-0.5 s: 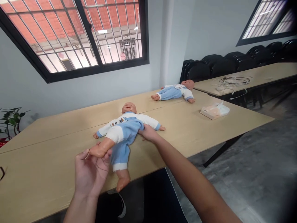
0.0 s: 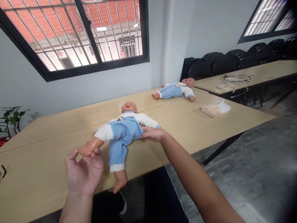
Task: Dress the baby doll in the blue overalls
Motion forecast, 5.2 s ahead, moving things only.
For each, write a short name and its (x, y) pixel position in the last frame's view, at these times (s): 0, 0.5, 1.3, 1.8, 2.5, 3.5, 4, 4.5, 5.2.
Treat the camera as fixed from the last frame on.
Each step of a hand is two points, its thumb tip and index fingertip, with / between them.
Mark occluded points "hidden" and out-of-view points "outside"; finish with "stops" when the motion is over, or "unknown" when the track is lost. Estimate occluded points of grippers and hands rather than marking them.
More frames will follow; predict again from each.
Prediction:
baby doll in white top: (127, 128) (125, 129) (131, 127) (132, 120) (132, 119) (134, 117) (132, 115) (131, 117) (131, 111)
blue doll overalls: (124, 136) (121, 138) (130, 137) (133, 129) (133, 128) (132, 124) (131, 121) hidden hidden
left hand: (80, 151)/(89, 143) (75, 154)/(83, 147) (144, 173)/(145, 165) (147, 157)/(147, 149) (133, 157)/(131, 152) (141, 134)/(149, 132) (143, 122)/(147, 116) (144, 123)/(148, 117) (134, 120)/(140, 115)
right hand: (139, 137)/(138, 134) (139, 135)/(141, 133) (144, 123)/(142, 124) (143, 116)/(143, 117) (146, 111)/(143, 115) unknown

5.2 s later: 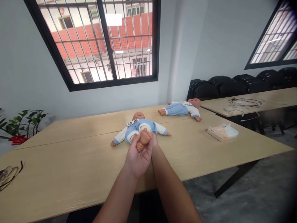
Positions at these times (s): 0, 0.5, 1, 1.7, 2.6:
baby doll in white top: (138, 126) (138, 127) (138, 130) (139, 133) (139, 135)
blue doll overalls: hidden hidden (137, 138) (140, 143) (140, 145)
left hand: (140, 134)/(146, 130) (135, 135)/(142, 132) (137, 151)/(141, 150) (143, 164)/(144, 167) (130, 132)/(127, 134)

